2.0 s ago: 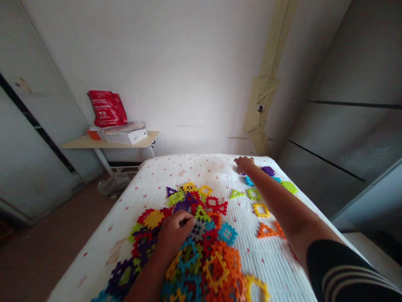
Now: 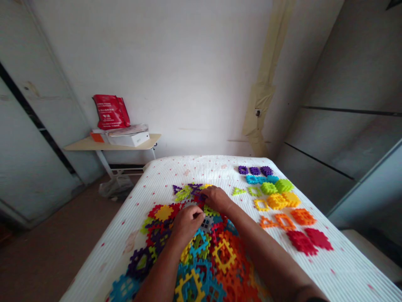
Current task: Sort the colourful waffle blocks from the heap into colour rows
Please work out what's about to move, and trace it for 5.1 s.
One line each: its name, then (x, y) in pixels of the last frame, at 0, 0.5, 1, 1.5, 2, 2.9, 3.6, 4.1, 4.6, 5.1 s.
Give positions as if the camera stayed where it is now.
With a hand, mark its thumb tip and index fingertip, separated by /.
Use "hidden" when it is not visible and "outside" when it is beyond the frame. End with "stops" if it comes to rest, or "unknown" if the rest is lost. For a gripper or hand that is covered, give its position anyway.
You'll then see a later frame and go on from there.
purple triangle waffle block: (201, 200) (203, 195) (203, 199) (203, 202) (199, 205) (232, 168) stops
purple triangle waffle block: (195, 187) (195, 187) (195, 187) (195, 187) (195, 187) (195, 187) (195, 187) (195, 184) (199, 182) (201, 197)
purple square window block: (197, 195) (190, 191) (184, 194) stops
left hand: (202, 214)/(204, 218) (199, 207)/(200, 206) (200, 207)/(199, 214) (198, 206)/(197, 209) (194, 203)/(193, 206) (196, 203)/(196, 201) (196, 205)/(196, 202) (196, 207)/(197, 204) (194, 206)/(193, 198) (195, 203)/(195, 209)
right hand: (208, 200)/(201, 196) (206, 197)/(200, 191) (209, 202)/(203, 199) (205, 207)/(203, 197) (203, 204)/(196, 198) (236, 170)/(232, 167) (227, 171)/(228, 168) (199, 187)/(194, 183) (206, 182)/(201, 183) (206, 198)/(203, 196)

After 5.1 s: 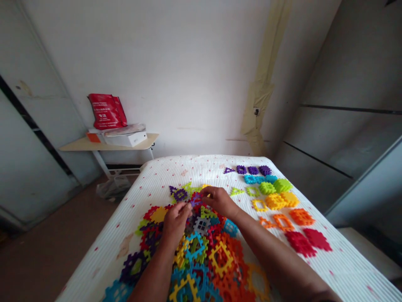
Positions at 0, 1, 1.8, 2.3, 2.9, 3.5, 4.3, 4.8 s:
purple triangle waffle block: (196, 200) (228, 167) stops
purple square window block: (180, 195) (180, 195) (180, 195) (180, 195) (180, 195) (198, 205) (195, 204) (195, 203)
right hand: (203, 199)/(199, 197) (230, 170)/(225, 165) (228, 171)/(226, 168) (224, 172)/(222, 166) (181, 201)/(175, 195) (200, 200)/(198, 204) (203, 201)/(199, 186) (202, 200)/(196, 187)

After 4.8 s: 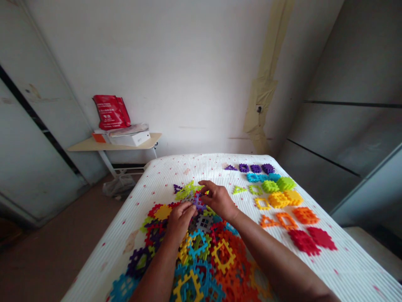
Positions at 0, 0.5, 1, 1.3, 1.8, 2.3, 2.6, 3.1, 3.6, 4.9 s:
purple square window block: (197, 201) (198, 199) (222, 174) (256, 160) (262, 165) (265, 167) stops
purple triangle waffle block: (177, 188) (177, 188) (177, 188) (177, 188) (177, 188) (177, 188) (177, 188) (175, 189) (191, 181) (193, 197)
left hand: (196, 206)/(197, 212) (195, 205)/(196, 208) (198, 205)/(198, 205) (198, 205)/(198, 206) (198, 206)/(197, 207) (197, 206)/(199, 208) (197, 206)/(199, 211) (180, 200)/(182, 206) (183, 200)/(182, 198) (190, 202)/(189, 197)
right hand: (204, 198)/(198, 185) (198, 209)/(195, 190) (221, 182)/(215, 169) (259, 166)/(254, 159) (258, 171)/(254, 165) unknown

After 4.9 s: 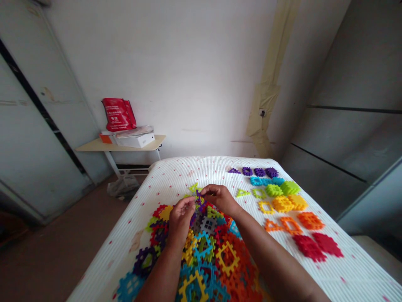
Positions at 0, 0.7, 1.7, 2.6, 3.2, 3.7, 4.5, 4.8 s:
purple triangle waffle block: (199, 198) (198, 200) (233, 168) stops
light blue waffle block: (220, 221) (220, 221) (220, 221) (220, 221) (220, 221) (222, 218) (253, 177) (256, 179)
left hand: (195, 203)/(194, 199) (192, 203)/(191, 203) (194, 203)/(192, 202) (194, 204)/(193, 203) (192, 203)/(192, 202) (186, 200)/(186, 197) (164, 199)/(162, 196) (165, 199)/(162, 197)
right hand: (205, 200)/(202, 196) (203, 201)/(200, 192) (235, 170)/(234, 168) (233, 171)/(231, 170) (234, 171)/(230, 168) (222, 219)/(214, 212) (254, 182)/(250, 176) (253, 174)/(250, 165)

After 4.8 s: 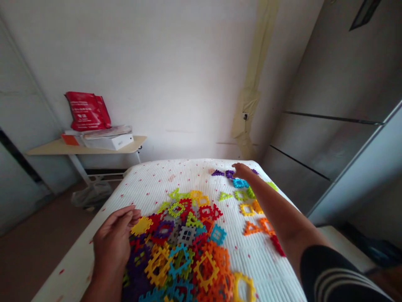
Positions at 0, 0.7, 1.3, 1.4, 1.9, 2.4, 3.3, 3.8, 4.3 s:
red solid square waffle block: hidden hidden hidden hidden hidden hidden (157, 220) (152, 210) (159, 212)
left hand: (136, 211)/(133, 208) (137, 212)/(133, 209) (138, 212)/(134, 210) (138, 212)/(134, 210) (135, 212)/(134, 210) (138, 216)/(141, 210) (156, 225)/(158, 216) (151, 215)/(153, 202) (147, 210)/(152, 202)
right hand: (235, 176)/(233, 167) (229, 176)/(229, 172) (233, 179)/(227, 171) (232, 179)/(227, 171) (230, 178)/(226, 170) (223, 222)/(214, 213) (215, 264)/(211, 259) stops

